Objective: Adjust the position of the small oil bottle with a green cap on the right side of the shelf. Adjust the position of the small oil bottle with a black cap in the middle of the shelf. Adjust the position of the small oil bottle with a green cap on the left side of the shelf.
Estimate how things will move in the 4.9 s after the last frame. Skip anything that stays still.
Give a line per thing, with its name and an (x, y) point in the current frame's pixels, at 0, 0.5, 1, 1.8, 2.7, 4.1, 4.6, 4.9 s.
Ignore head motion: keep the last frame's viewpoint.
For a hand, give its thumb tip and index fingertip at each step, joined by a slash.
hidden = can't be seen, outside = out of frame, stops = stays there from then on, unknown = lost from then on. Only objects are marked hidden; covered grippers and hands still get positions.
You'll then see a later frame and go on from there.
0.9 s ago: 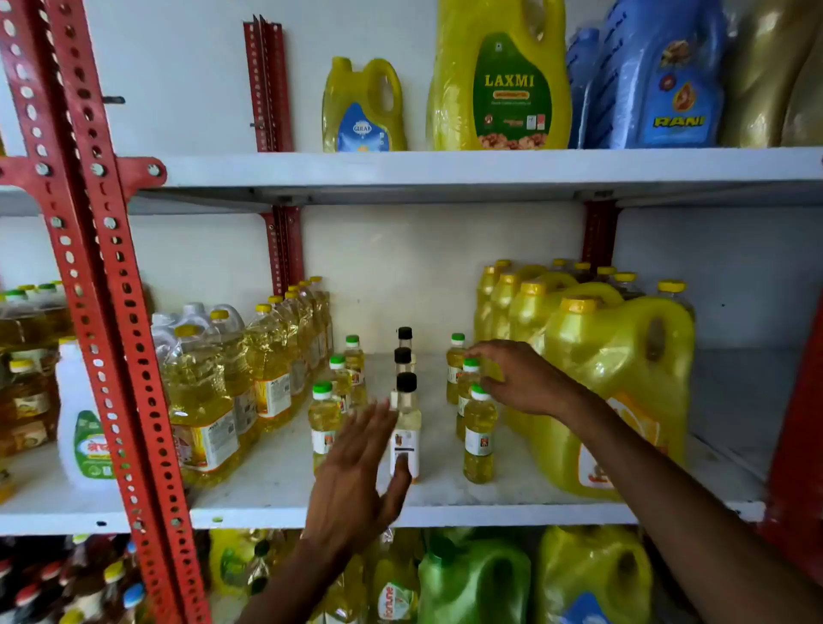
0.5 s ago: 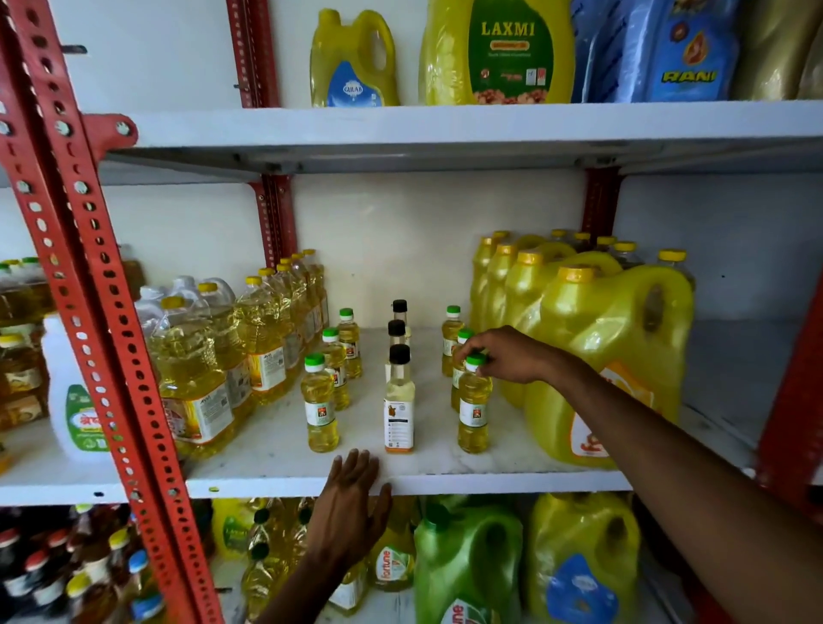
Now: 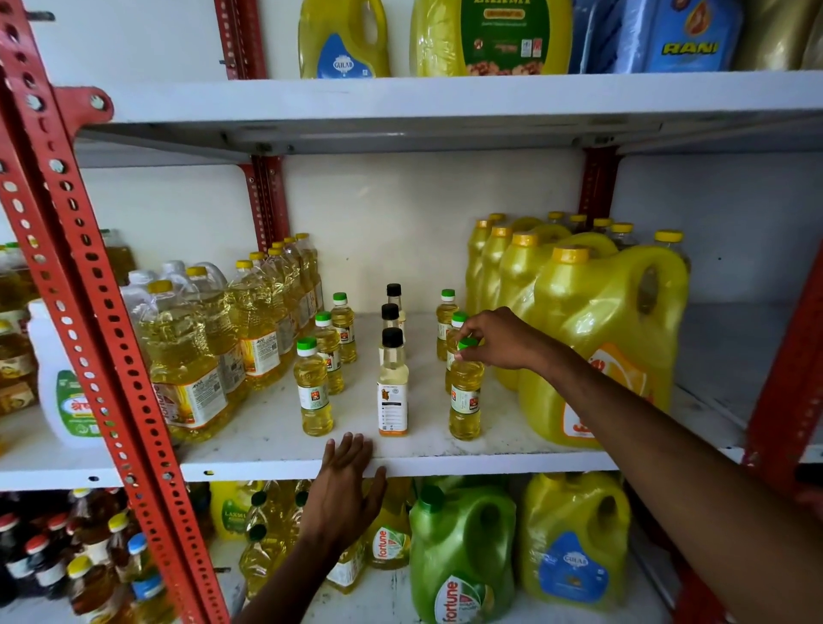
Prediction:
small oil bottle with black cap: (392, 386) (392, 386) (392, 386) (391, 389) (389, 394) (386, 410) stops
left hand: (385, 467)/(371, 439) (385, 467)/(370, 439) (385, 466)/(369, 441) (349, 473)/(340, 442) (350, 476)/(341, 440) (291, 482)/(280, 441) stops
right hand: (457, 358)/(457, 340) (468, 373)/(459, 350) (468, 375)/(459, 351) (400, 350)/(376, 338) (380, 365)/(380, 343) (313, 354)/(301, 325) (296, 355)/(299, 346) (290, 363)/(299, 342)

